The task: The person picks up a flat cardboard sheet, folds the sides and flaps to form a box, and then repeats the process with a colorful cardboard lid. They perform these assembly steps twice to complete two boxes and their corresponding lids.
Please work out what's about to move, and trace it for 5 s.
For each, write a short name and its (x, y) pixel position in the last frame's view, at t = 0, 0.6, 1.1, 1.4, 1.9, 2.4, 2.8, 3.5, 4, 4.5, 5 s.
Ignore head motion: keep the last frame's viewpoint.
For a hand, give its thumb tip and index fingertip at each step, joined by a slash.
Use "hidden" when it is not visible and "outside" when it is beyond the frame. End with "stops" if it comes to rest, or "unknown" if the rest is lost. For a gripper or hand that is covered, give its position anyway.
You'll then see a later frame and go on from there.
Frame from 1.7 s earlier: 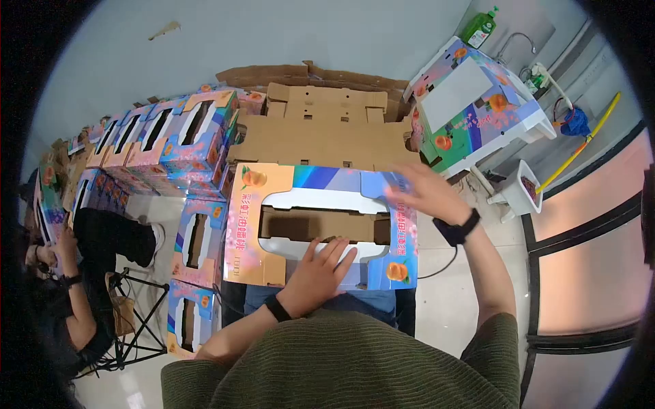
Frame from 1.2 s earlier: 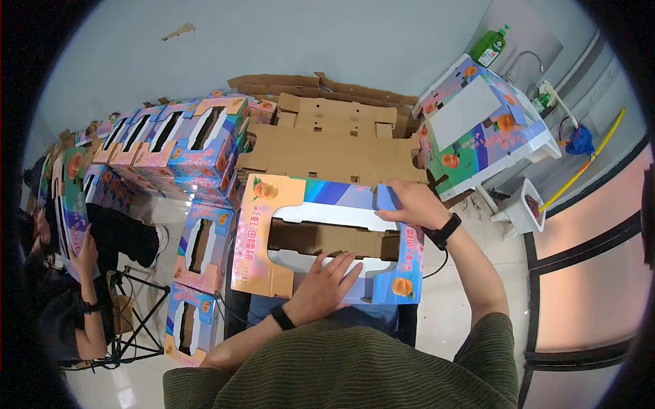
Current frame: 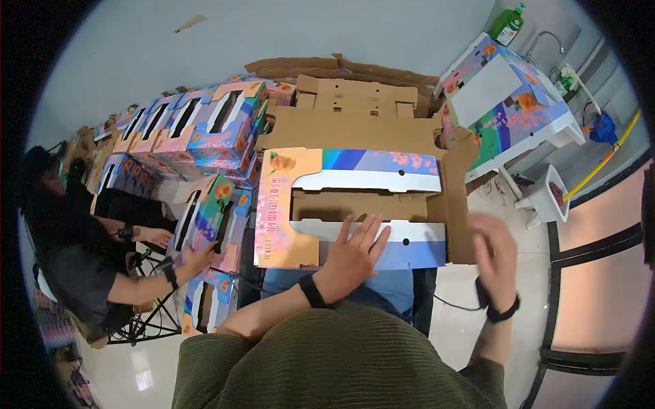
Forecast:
colorful peach-print cardboard box: (356, 209) (354, 210) (353, 208) (357, 208) (359, 208) (354, 205) (359, 204) (347, 199) (349, 203) (354, 205) (361, 203)
left hand: (373, 273)/(386, 230) (312, 274)/(313, 237) (298, 218)/(304, 187) (313, 180)/(317, 149) (312, 170)/(313, 145) (219, 145)/(227, 146) (204, 155)/(215, 151) (192, 184)/(191, 182) (261, 305)/(273, 278) (254, 302)/(269, 292) (267, 295)/(279, 286)
right hand: (474, 239)/(471, 224) (350, 276)/(345, 246) (350, 273)/(345, 245) (349, 274)/(346, 246) (350, 275)/(348, 246) (431, 254)/(444, 227) (470, 240)/(471, 224) (483, 240)/(483, 227) (493, 266)/(495, 248) (459, 289)/(470, 265) (448, 289)/(455, 277)

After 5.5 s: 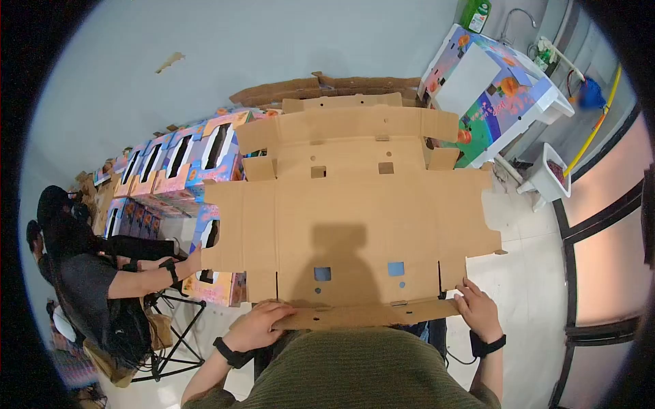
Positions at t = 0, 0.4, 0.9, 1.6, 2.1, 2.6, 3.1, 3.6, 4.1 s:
colorful peach-print cardboard box: (355, 218) (355, 218) (354, 216) (348, 185) (347, 145) (344, 131) (347, 145) (348, 138) (346, 148)
left hand: (282, 331)/(295, 310) (272, 335)/(281, 317) (258, 288)/(246, 308) (240, 224)/(247, 227) (238, 171)/(244, 174) (272, 163)/(275, 163) (282, 180)/(282, 180) (295, 190)/(294, 170) (307, 220)/(314, 198)
right hand: (458, 298)/(460, 290) (463, 308)/(460, 303) (463, 280)/(457, 283) (465, 217)/(456, 214) (462, 165)/(451, 164) (428, 155)/(422, 155) (418, 176)/(414, 177) (403, 175)/(404, 162) (395, 218)/(389, 191)

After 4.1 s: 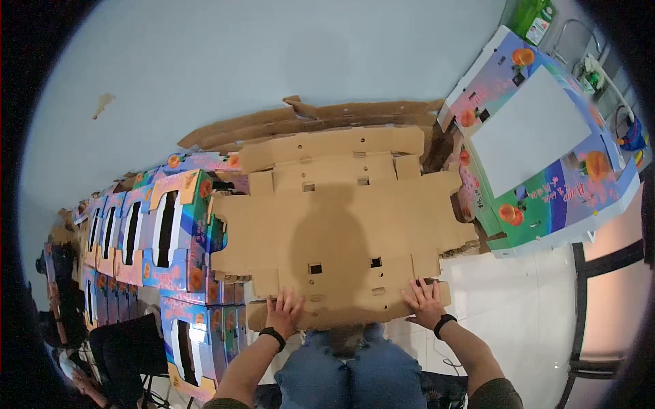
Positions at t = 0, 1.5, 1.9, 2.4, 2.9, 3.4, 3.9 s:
colorful peach-print cardboard box: (341, 224) (338, 244) stops
colorful peach-print cardboard box: (194, 346) (191, 350) (156, 364) outside stops
left hand: (296, 325)/(300, 298) (213, 374)/(190, 368) outside/(161, 395) outside outside outside outside
right hand: (407, 322)/(402, 290) (465, 390)/(457, 378) outside/(472, 391) outside outside outside outside

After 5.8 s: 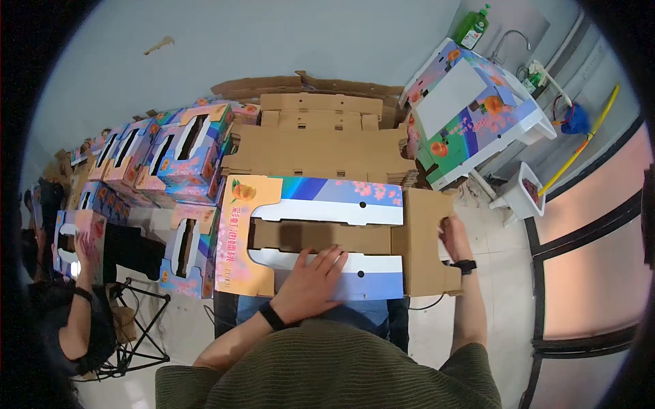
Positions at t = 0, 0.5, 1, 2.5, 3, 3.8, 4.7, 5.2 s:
colorful peach-print cardboard box: (321, 238) (320, 235) (318, 236) (317, 235) (316, 235) (312, 232) (312, 234) (321, 222)
left hand: (341, 302)/(344, 255) (345, 296)/(346, 250) (296, 303)/(293, 257) (262, 217)/(256, 182) (274, 209)/(273, 178) (178, 191)/(184, 184) (310, 246)/(299, 229) (310, 176)/(299, 140)
right hand: (450, 212)/(440, 214) (494, 233)/(482, 221) (326, 301)/(324, 270) (317, 299)/(310, 271) (317, 299)/(309, 270) (316, 300)/(310, 271) (321, 301)/(310, 271) (316, 298)/(311, 267)

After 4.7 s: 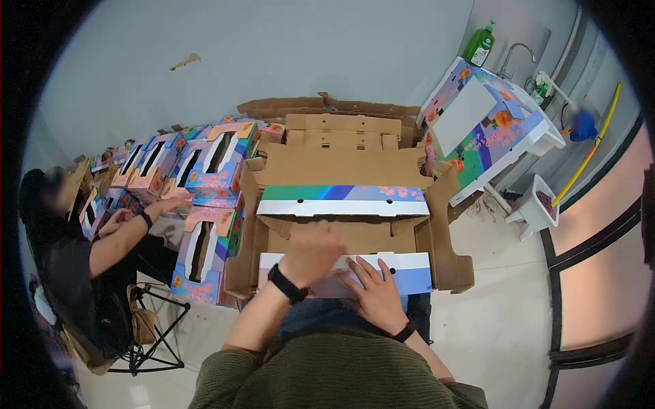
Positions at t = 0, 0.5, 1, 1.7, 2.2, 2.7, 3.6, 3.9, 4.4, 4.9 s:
colorful peach-print cardboard box: (343, 238) (349, 228) (346, 225) (344, 211) (342, 229) (340, 233) (340, 231) (340, 231) (346, 215) (347, 192)
left hand: (342, 248)/(332, 232) (341, 186)/(331, 154) (348, 201)/(333, 189) (321, 275)/(310, 244) (302, 315)/(296, 298) (271, 303)/(258, 277) (256, 306)/(242, 281) (227, 271)/(228, 282) (235, 251)/(236, 256) (244, 186)/(249, 188)
right hand: (349, 303)/(341, 273) (345, 299)/(341, 269) (346, 300)/(342, 268) (380, 280)/(385, 231) (424, 308)/(433, 282) (434, 310)/(438, 297) (443, 303)/(441, 300) (445, 287)/(448, 295) (448, 262)/(440, 258) (454, 206)/(443, 203)

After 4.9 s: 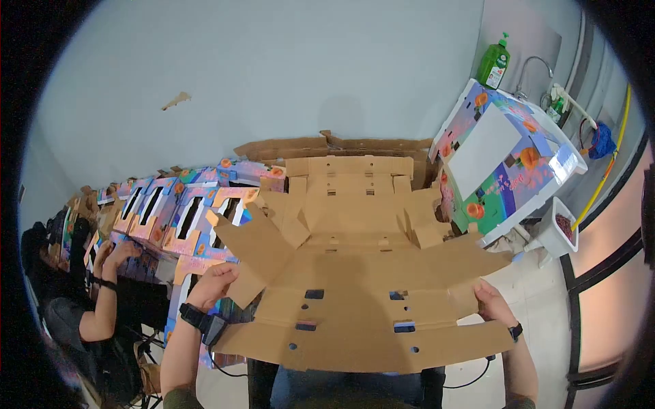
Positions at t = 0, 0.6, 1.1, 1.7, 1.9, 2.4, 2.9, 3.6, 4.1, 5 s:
colorful peach-print cardboard box: (354, 271) (353, 202) (352, 213) (352, 217) stops
colorful peach-print cardboard box: (190, 289) (190, 289) (190, 289) (190, 289) (190, 289) (190, 289) (190, 289) (202, 296) (263, 262) (350, 339)
left hand: (237, 270)/(243, 270) (262, 231)/(263, 230) (290, 278)/(289, 258) (293, 290)/(290, 260) (291, 291)/(295, 263) (297, 292)/(297, 267) (281, 271)/(277, 254) (220, 313)/(198, 306) (269, 340)/(238, 292) (381, 391)/(383, 353)
right hand: (476, 285)/(464, 277) (444, 226)/(439, 225) (426, 269)/(432, 268) (416, 276)/(427, 259) (404, 287)/(413, 265) (403, 290)/(412, 268) (433, 283)/(437, 271) (466, 331)/(471, 323) (466, 346)/(476, 326) (379, 397)/(392, 366)

